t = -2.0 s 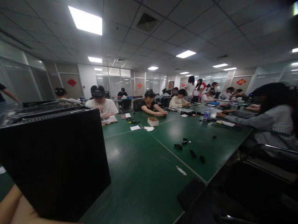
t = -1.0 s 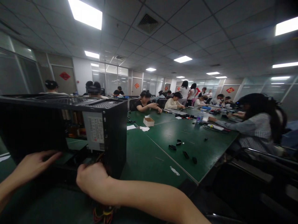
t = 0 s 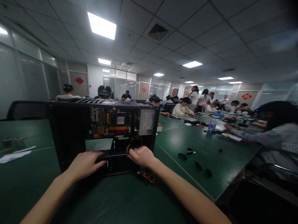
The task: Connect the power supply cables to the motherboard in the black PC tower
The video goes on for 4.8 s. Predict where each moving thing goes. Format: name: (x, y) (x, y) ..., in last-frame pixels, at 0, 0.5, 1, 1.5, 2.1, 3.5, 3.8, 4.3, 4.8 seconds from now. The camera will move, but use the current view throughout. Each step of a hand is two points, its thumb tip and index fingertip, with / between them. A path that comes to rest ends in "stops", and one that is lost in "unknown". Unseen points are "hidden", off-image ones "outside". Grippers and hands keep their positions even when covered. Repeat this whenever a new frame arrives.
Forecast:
black PC tower case: (105, 137) (112, 136) (115, 136) (115, 137) (112, 137) (115, 138) stops
multicolored main power cable with black connector: hidden hidden hidden hidden hidden hidden (124, 149) (117, 151) (111, 149)
left hand: (105, 161)/(104, 157) (107, 163)/(100, 165) (107, 169)/(101, 170) (111, 166)/(104, 166) (112, 169)/(104, 170) (114, 162)/(111, 159) (115, 157)/(114, 145) (119, 155)/(120, 152) (116, 153)/(115, 153)
right hand: (129, 157)/(132, 154) (130, 158)/(134, 156) (132, 159)/(136, 157) (133, 155)/(138, 154) (134, 157)/(139, 156) (122, 150)/(122, 152) (123, 136)/(120, 138) (125, 129)/(122, 129) (125, 129)/(122, 129)

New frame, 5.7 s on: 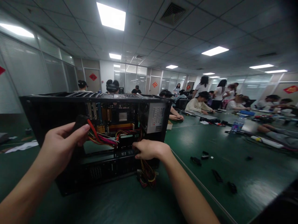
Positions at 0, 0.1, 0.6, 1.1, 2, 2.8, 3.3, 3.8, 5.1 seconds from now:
multicolored main power cable with black connector: (88, 129) (86, 127) (85, 127) (84, 127) (87, 127) (82, 120) (86, 122) (93, 123) (120, 144)
bundle of yellow, red and black power cables: (147, 174) (142, 173) (127, 177) (136, 177) (129, 185) (120, 164) (109, 151) (115, 150) hidden
left hand: (89, 129)/(88, 133) (87, 127)/(87, 129) (87, 126)/(87, 128) (87, 126)/(85, 132) (89, 127)/(88, 133) (81, 120)/(81, 121) (86, 121)/(86, 123) (94, 124)/(91, 130) (117, 159)/(123, 132)
right hand: (137, 157)/(135, 151) (136, 153)/(134, 153) (133, 157)/(122, 155) (127, 153)/(131, 154) (125, 180)/(125, 175) (119, 144)/(115, 148) (113, 159)/(105, 150) (123, 142)/(122, 144) (118, 141)/(123, 155)

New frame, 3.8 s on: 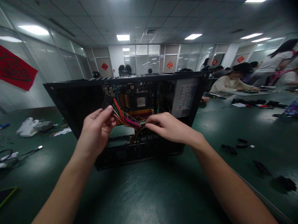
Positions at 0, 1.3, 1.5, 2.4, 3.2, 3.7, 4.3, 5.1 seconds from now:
multicolored main power cable with black connector: (113, 107) (146, 129) (144, 131) (141, 129) (142, 128) (143, 119) (141, 120) (136, 120)
left hand: (114, 108)/(112, 114) (143, 145)/(146, 116) (141, 146)/(143, 120) (137, 142)/(141, 119) (141, 137)/(144, 114) (131, 125)/(130, 106) (134, 127)/(133, 111) (128, 121)/(132, 111)
right hand: (146, 127)/(144, 129) (146, 125)/(150, 141) (141, 130)/(144, 142) (142, 140)/(139, 139) (142, 138)/(140, 136) (144, 117)/(141, 129) (142, 112)/(136, 128) (141, 121)/(131, 112)

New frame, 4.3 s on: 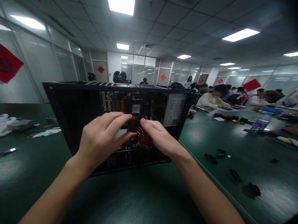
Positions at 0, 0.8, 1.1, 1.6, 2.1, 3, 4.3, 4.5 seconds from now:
multicolored main power cable with black connector: (137, 126) (132, 125) (133, 130) (135, 132) stops
left hand: (129, 132)/(130, 117) (124, 126)/(128, 117) (126, 129)/(127, 124) (127, 131)/(130, 127) unknown
right hand: (140, 119)/(132, 133) (137, 126)/(128, 118) (139, 130)/(137, 128) (144, 131)/(144, 132) (142, 132)/(143, 132) (139, 133)/(141, 132) stops

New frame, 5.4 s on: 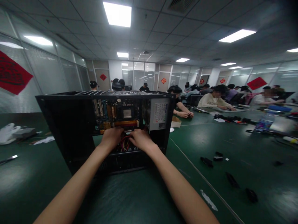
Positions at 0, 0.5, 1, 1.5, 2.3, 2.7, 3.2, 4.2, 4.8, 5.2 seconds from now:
multicolored main power cable with black connector: (126, 138) (128, 134) (127, 134) (126, 133) (128, 131) (128, 132) (130, 132) (129, 133) stops
left hand: (122, 134)/(123, 132) (124, 141)/(123, 147) (128, 147)/(118, 154) (126, 147)/(118, 154) (127, 136)/(125, 133) (127, 136)/(125, 133) (130, 139)/(130, 140) (130, 138)/(131, 137) (126, 136)/(127, 134) (126, 137)/(126, 138)
right hand: (130, 138)/(131, 138) (133, 131)/(134, 131) (134, 130)/(133, 129) (132, 130)/(130, 127) (132, 130)/(132, 125) (134, 130)/(131, 129) (135, 128)/(134, 125) (135, 131)/(131, 127) (132, 136)/(128, 130) (131, 136)/(128, 133)

